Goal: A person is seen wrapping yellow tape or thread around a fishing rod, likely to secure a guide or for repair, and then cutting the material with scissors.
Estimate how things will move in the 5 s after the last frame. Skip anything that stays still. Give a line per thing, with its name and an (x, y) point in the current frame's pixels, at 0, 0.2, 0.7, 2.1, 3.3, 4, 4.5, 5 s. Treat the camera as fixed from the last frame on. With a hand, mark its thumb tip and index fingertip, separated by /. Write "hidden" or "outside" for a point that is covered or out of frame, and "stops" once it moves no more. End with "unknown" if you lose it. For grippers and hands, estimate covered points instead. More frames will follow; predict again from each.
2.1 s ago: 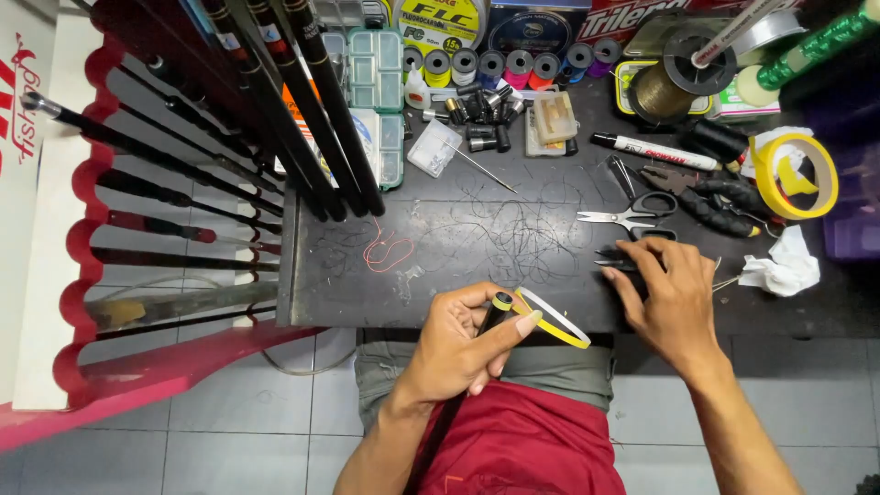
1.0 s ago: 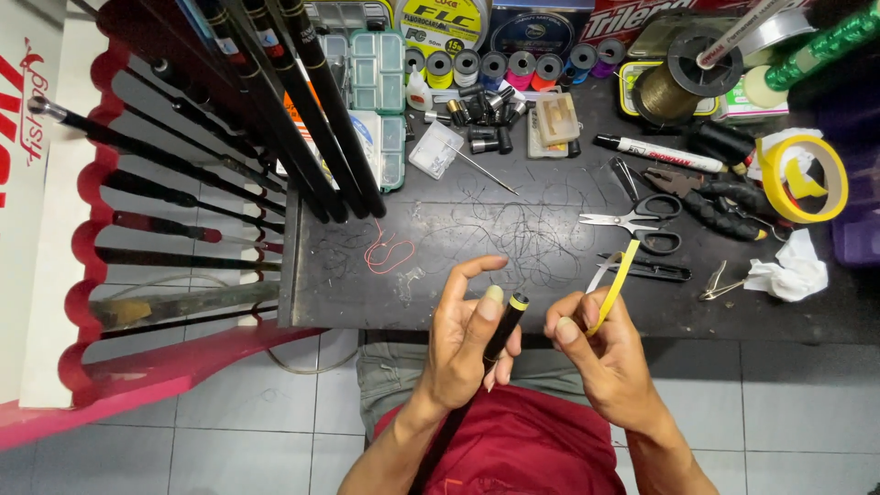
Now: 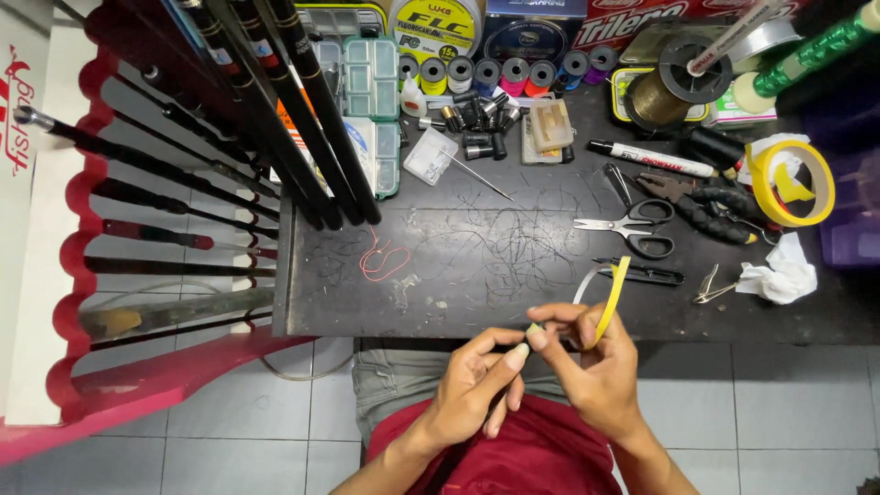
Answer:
black telescopic fishing rod: (476, 419) (482, 436) (476, 450) (517, 379) (498, 393) (488, 393) (493, 385) (496, 385)
strip of yellow tape: (610, 300) (579, 361) (540, 383) (657, 262) (601, 288) (581, 286) (566, 326) (566, 336)
left hand: (519, 353)/(533, 346) (506, 394)/(520, 399) (485, 422)/(499, 426) (526, 382)/(542, 327) (498, 398)/(490, 348) (524, 335)/(523, 306) (526, 342)/(516, 300) (533, 347)/(528, 310)
right hand: (537, 336)/(588, 345) (535, 377)/(564, 401) (503, 400)/(536, 416) (606, 294)/(637, 308) (555, 298)/(589, 311) (584, 304)/(561, 338) (581, 331)/(561, 346) (569, 335)/(553, 351)

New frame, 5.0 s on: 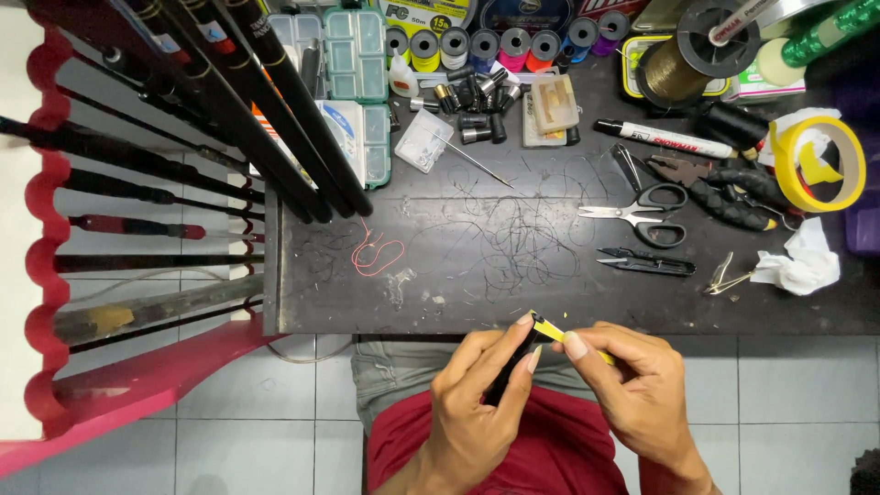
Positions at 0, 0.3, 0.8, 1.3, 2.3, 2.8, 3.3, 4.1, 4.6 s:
black telescopic fishing rod: (491, 399) (492, 399) (494, 399) (492, 400) (478, 396) (473, 396) (481, 405) (481, 393) (487, 397)
strip of yellow tape: (567, 341) (567, 340) (568, 341) (568, 340) (588, 357) (578, 337) (585, 330) (589, 316) (589, 321)
left hand: (531, 356)/(526, 319) (531, 356)/(531, 322) (532, 355)/(529, 319) (534, 356)/(531, 319) (515, 347)/(506, 312) (516, 358)/(507, 316) (514, 357)/(528, 312) (509, 329)/(537, 299) (522, 341)/(532, 343)
right hand: (570, 342)/(553, 356) (570, 341)/(552, 353) (572, 342)/(555, 354) (573, 340)/(554, 352) (636, 398)/(615, 404) (607, 344)/(613, 365) (612, 332)/(617, 355) (623, 324)/(624, 346) (618, 326)/(617, 343)

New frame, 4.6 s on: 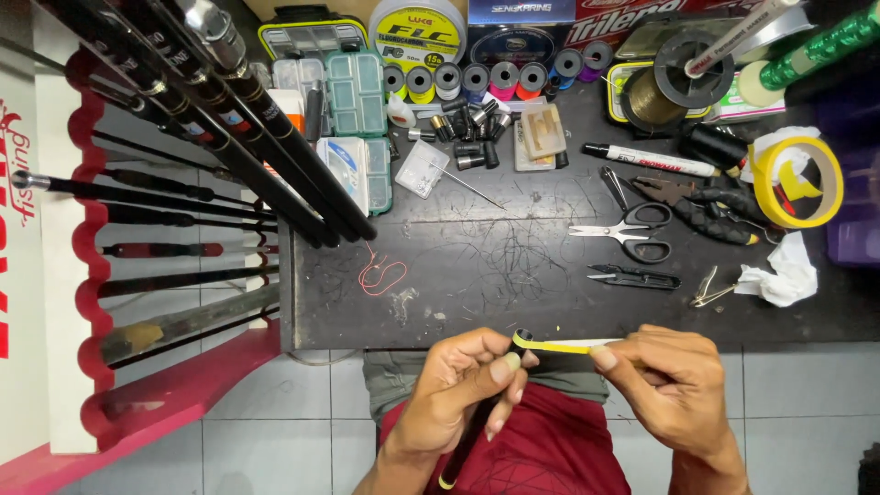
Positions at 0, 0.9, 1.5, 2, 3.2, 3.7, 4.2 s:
black telescopic fishing rod: (478, 417) (481, 416) (464, 430) (470, 421) (443, 441) stops
strip of yellow tape: (569, 346) (567, 341) (565, 335) (563, 326) (560, 360) (550, 343) (543, 335)
black thread snips: (635, 278) (635, 278) (635, 278) (635, 278) (631, 273) (571, 302) (572, 277)
left hand: (509, 366)/(518, 367) (514, 357)/(537, 365) (541, 331)/(535, 323) (541, 316)/(542, 311) (530, 333)/(526, 341) stops
right hand: (595, 352)/(595, 366) (591, 345)/(594, 362) (579, 337)/(561, 335) (584, 343)/(580, 336) (627, 287)/(616, 261) (546, 328)/(602, 304) (548, 305)/(581, 280)

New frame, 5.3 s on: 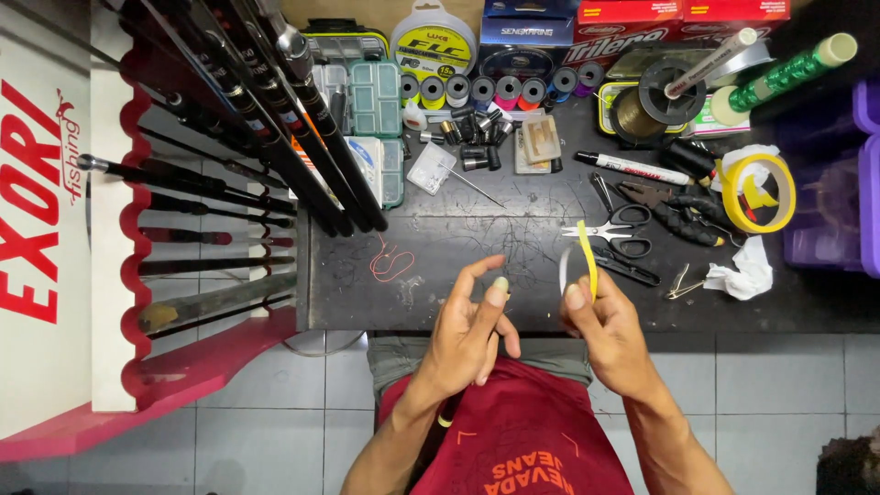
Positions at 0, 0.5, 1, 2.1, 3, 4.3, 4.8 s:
black telescopic fishing rod: (457, 392) (463, 389) (475, 380) (446, 413) (434, 415) (462, 395) (463, 383)
strip of yellow tape: (587, 264) (537, 254) (577, 224) (552, 273) (521, 286) (569, 247) (580, 252)
left hand: (496, 290)/(506, 265) (479, 274)/(493, 264) (461, 388)/(487, 387) (484, 344)/(505, 328) (465, 355)/(482, 338) (527, 323)/(500, 279) (510, 308)/(509, 285)
right hand: (574, 289)/(577, 310) (500, 295)/(534, 292) (541, 256)/(575, 257) (513, 315)/(546, 318) (485, 321)/(520, 317) (528, 277)/(562, 279) (598, 262)/(589, 305)

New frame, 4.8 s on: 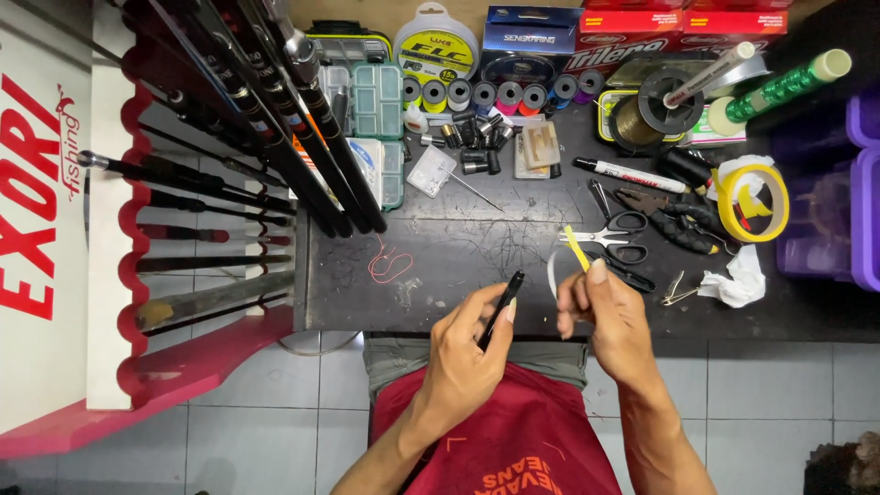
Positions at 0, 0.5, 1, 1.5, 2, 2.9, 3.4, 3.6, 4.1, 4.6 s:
black telescopic fishing rod: (461, 385) (463, 386) (464, 388) (465, 389) (465, 392) (452, 393) (457, 395) (457, 396) (457, 401) (456, 404)
strip of yellow tape: (579, 257) (558, 311) (550, 310) (552, 310) (552, 310) (570, 313) (561, 317) (559, 317) (556, 324) (551, 328)
left hand: (509, 311)/(508, 288) (509, 319)/(499, 283) (510, 321)/(507, 288) (512, 323)/(512, 292) (518, 329)/(514, 293) (504, 327)/(502, 290) (488, 336)/(506, 303) (484, 331)/(511, 307) (497, 332)/(519, 344) (496, 328)/(516, 352)
right hand: (596, 267)/(586, 309) (557, 312)/(545, 320) (549, 312)/(543, 322) (547, 311)/(539, 319) (548, 310)/(541, 320) (598, 324)/(606, 347) (582, 323)/(599, 351) (580, 323)/(597, 354) (578, 329)/(598, 361) (572, 335)/(598, 371)

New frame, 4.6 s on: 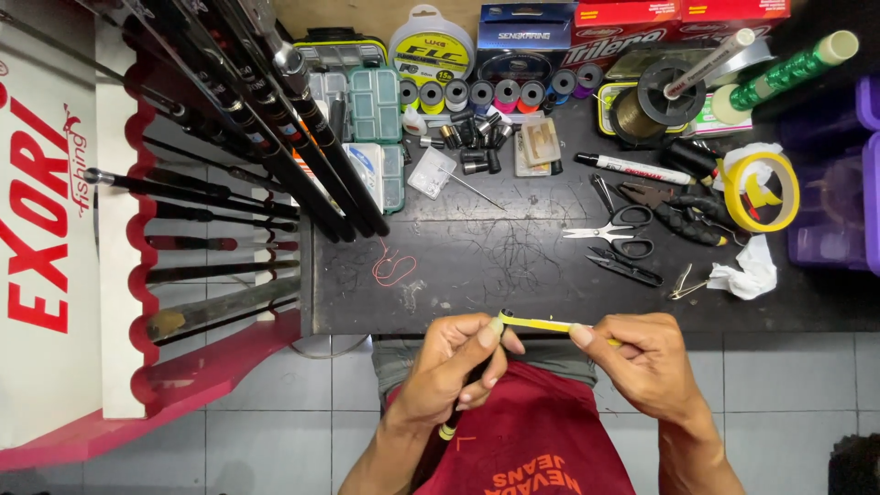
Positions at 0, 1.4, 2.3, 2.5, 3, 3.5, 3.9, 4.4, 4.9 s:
black telescopic fishing rod: (459, 404) (451, 401) (455, 409) (458, 411) (460, 404) (460, 396) (458, 397) (464, 395) (465, 386)
strip of yellow tape: (553, 326) (537, 322) (528, 316) (533, 318) (529, 312) (531, 307) (537, 291) (564, 267) (576, 250)
black thread snips: (624, 267) (613, 271) (544, 291) (547, 288) (557, 277) (595, 271) (609, 272) stops
left hand: (497, 328)/(518, 351) (516, 316)/(517, 321) (520, 321)/(522, 323) (525, 323)/(524, 324) (526, 321)/(526, 325) (522, 316)/(523, 314) (509, 302)/(493, 272) (456, 274)/(490, 271) (456, 349)/(480, 362)
right hand: (575, 332)/(602, 368) (616, 292)/(630, 276) (547, 308)/(552, 287) (538, 304)/(574, 286) (548, 297)/(570, 273) (583, 279)/(589, 254) (541, 317)/(532, 342) (506, 295)/(546, 292) (530, 268)/(564, 272)

